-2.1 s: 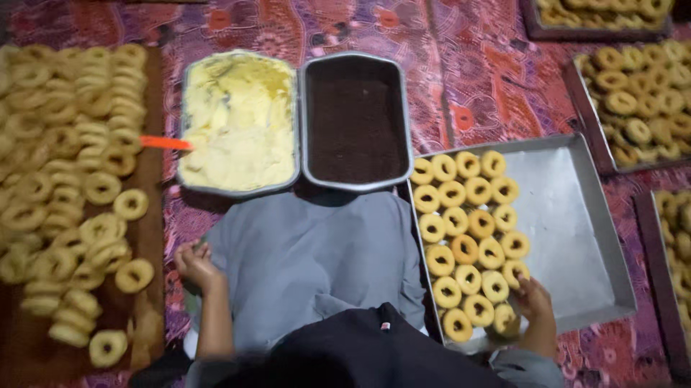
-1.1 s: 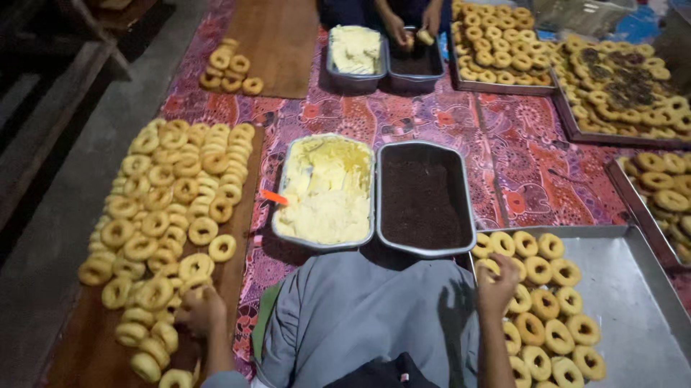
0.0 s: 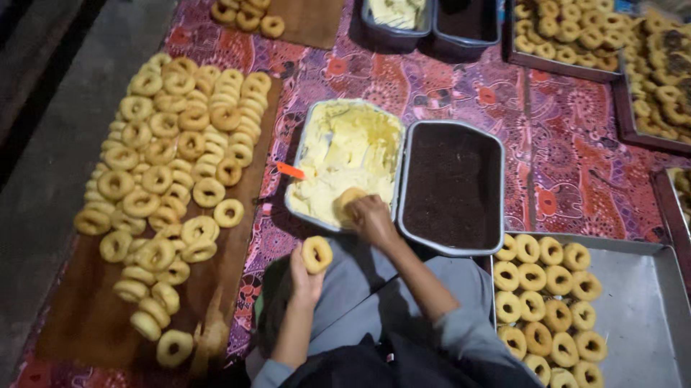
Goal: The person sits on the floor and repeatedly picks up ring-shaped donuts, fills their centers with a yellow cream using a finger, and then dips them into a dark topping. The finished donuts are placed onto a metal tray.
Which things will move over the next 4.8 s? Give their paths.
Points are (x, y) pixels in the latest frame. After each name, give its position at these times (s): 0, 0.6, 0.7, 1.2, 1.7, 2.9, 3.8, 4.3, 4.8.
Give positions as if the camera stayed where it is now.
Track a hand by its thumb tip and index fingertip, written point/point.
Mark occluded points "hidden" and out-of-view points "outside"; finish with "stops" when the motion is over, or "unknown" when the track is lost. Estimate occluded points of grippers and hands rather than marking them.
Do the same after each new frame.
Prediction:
golden ring donut: (350, 203) (320, 241) (333, 221) (329, 228) (417, 215) (586, 327) outside stops
pale ring donut: (316, 254) (317, 255) (324, 245) (319, 246) (376, 230) (582, 335) hidden hidden hidden
left hand: (298, 247)/(311, 242) (300, 244)/(316, 236) (305, 242)/(319, 234) (303, 241)/(317, 230) (363, 226)/(372, 219) (426, 204)/(437, 195) (209, 309)/(201, 307) (193, 295)/(164, 301) (183, 298)/(155, 310)
right hand: (354, 222)/(349, 213) (335, 242)/(330, 231) (336, 244)/(332, 233) (339, 240)/(335, 227) (414, 226)/(419, 218) (595, 335)/(597, 328) (614, 372)/(642, 374) (526, 299)/(531, 288) (409, 266)/(408, 255)

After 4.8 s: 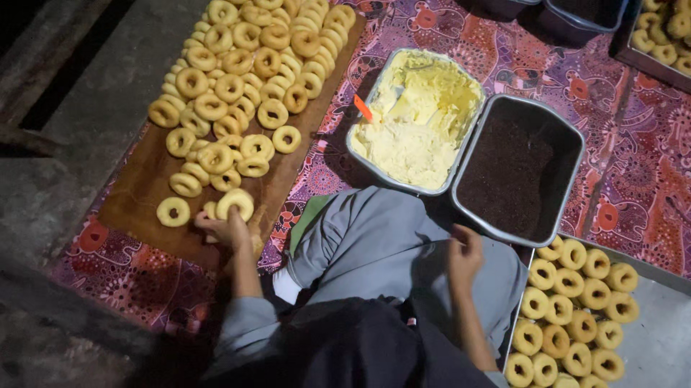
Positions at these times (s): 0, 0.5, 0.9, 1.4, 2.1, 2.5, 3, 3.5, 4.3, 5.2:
golden ring donut: (214, 211) (368, 214) (407, 174) (390, 184) (427, 193) (504, 207) (509, 190) (606, 264) (637, 290) (630, 288)
pale ring donut: hidden (339, 223) (360, 214) (367, 204) (403, 208) (481, 185) (491, 198) (606, 266) hidden hidden
pale ring donut: (234, 206) (234, 206) (234, 206) (234, 206) (234, 206) (234, 206) (234, 206) (240, 207) (245, 208) (408, 204)
left hand: (231, 207)/(205, 210) (336, 221)/(332, 210) (341, 202)/(357, 201) (348, 194)/(364, 192) (391, 199)/(405, 195) (478, 184)/(475, 183) (485, 188)/(496, 188) (497, 189)/(509, 173) (238, 205)/(216, 210) (348, 206)/(351, 199)
right hand: (453, 241)/(456, 229) (376, 208)/(371, 199) (398, 191)/(400, 178) (393, 196)/(394, 182) (433, 214)/(437, 197) (521, 210)/(524, 200) (544, 207)/(555, 194) (617, 273)/(622, 267) (649, 279)/(680, 286) (394, 210)/(401, 199)

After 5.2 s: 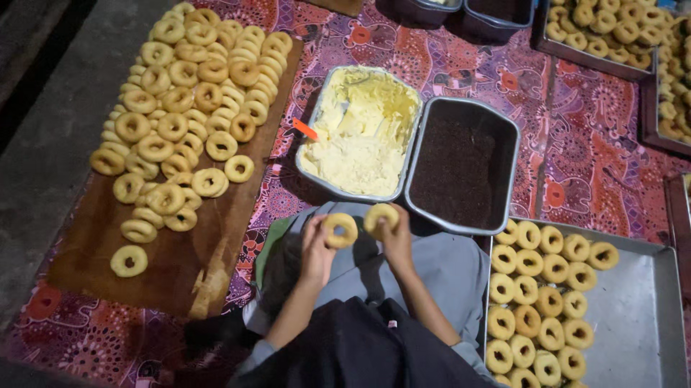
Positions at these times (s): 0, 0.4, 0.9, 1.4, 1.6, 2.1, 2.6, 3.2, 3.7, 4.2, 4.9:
pale ring donut: (381, 220) (361, 180) (335, 203) (390, 195) (453, 203) (487, 183) (588, 248) (615, 284) (606, 287) stops
golden ring donut: (339, 231) (322, 220) (327, 220) (366, 210) (420, 201) (455, 190) (576, 254) hidden hidden hidden hidden
left hand: (325, 228)/(328, 220) (303, 212)/(326, 212) (311, 213)/(328, 205) (354, 203)/(368, 197) (417, 198)/(422, 201) (446, 184)/(456, 186) (461, 202)/(462, 189) (329, 237)/(315, 225) (349, 233)/(340, 212) (328, 214)/(320, 189) (307, 204)/(299, 177)
right hand: (372, 223)/(376, 210) (355, 197)/(353, 186) (350, 212)/(344, 202) (397, 217)/(393, 201) (452, 207)/(454, 196) (489, 199)/(499, 187) (599, 256)/(596, 252) (618, 277)/(634, 291) (590, 292)/(613, 295) (567, 295)/(589, 297) (432, 201)/(440, 188)

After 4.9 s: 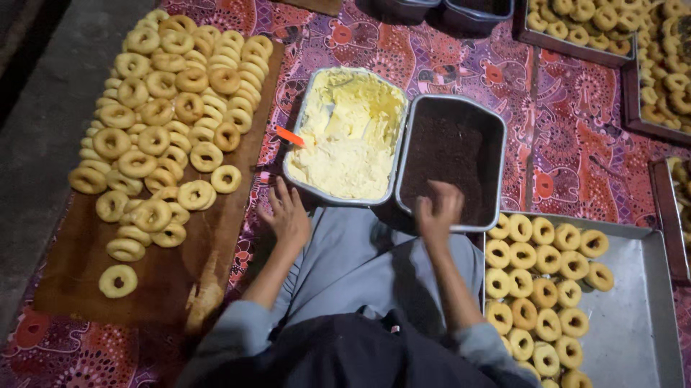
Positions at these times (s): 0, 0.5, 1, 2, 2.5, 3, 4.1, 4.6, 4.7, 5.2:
orange-handled spatula: (290, 137) hidden hidden (385, 141) (361, 121) (378, 139) (346, 183) (324, 159) (319, 154) (291, 125)
left hand: (299, 210)/(289, 183) (321, 209)/(302, 195) (324, 209)/(305, 193) (324, 209)/(307, 193) (324, 206)/(308, 191) (321, 204)/(303, 189) (322, 202)/(310, 187) (314, 204)/(305, 187) (292, 205)/(285, 188) (207, 192)/(194, 180)
right hand: (424, 200)/(432, 187) (294, 130)/(291, 110) (358, 68)/(364, 73) (386, 142)/(406, 141) (363, 122)/(374, 127) (403, 168)/(398, 158) (370, 207)/(362, 190) (287, 113)/(282, 89) (271, 118)/(269, 90) (353, 175)/(367, 149)

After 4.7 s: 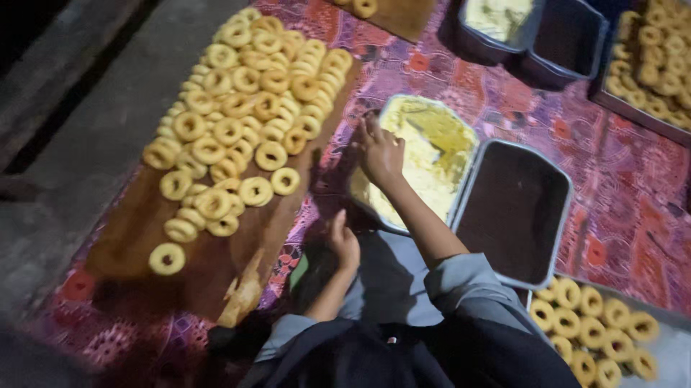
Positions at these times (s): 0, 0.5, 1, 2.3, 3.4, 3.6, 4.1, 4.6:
orange-handled spatula: (392, 189) (375, 157) stops
pale ring donut: (255, 191) (259, 196) (367, 258) hidden (407, 280) (385, 239) (381, 226) (396, 221)
golden ring donut: hidden hidden (354, 259) (405, 274) (352, 235) (362, 241) (361, 238) (369, 237)
left hand: (344, 227)/(342, 209) (263, 195)/(253, 180) (349, 245)/(349, 239) (384, 260)/(410, 259) (332, 227)/(354, 221) (350, 234)/(365, 225) (349, 228)/(365, 220) (356, 237)/(366, 228)
right hand: (354, 143)/(359, 116) (423, 217)/(445, 195) (364, 276)/(382, 237) (409, 339)/(420, 286) (395, 286)/(385, 254) (387, 263)/(391, 245) (388, 238)/(385, 227) (389, 243)/(386, 229)

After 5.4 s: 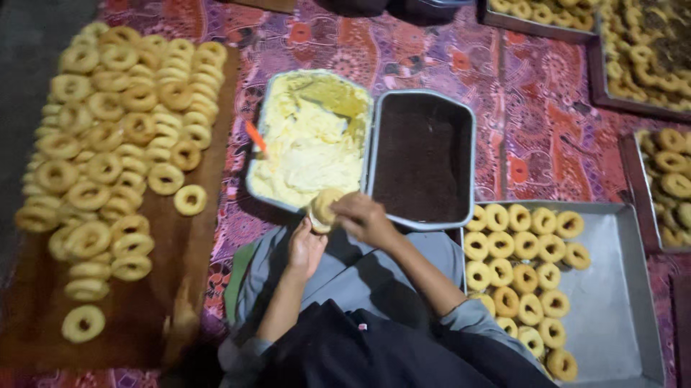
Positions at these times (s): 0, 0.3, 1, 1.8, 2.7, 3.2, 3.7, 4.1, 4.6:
pale ring donut: (328, 205) (420, 198) (432, 181) (581, 282) (557, 278) stops
golden ring donut: (318, 221) (381, 200) (423, 191) hidden hidden hidden hidden hidden hidden
pale ring donut: (190, 199) (190, 199) (190, 199) (190, 199) (190, 199) (70, 216) (254, 231) (325, 242) (285, 163)
golden ring donut: (87, 239) (87, 239) (87, 239) (87, 239) (87, 239) (164, 241) (244, 243) (292, 268) (263, 220)
left hand: (307, 217)/(317, 208) (373, 200)/(378, 198) (408, 190)/(420, 184) (266, 240)/(266, 229) (196, 215)/(178, 204) (113, 217)/(79, 212) (267, 242)/(235, 224) (283, 252)/(278, 241) (249, 213)/(263, 206)
right hand: (344, 214)/(338, 201) (417, 201)/(418, 191) (453, 186)/(467, 168) (589, 276)/(588, 277) (527, 257)/(543, 257) (499, 243)/(516, 239) (353, 252)/(357, 232) (332, 245)/(337, 231) (294, 182)/(285, 171)

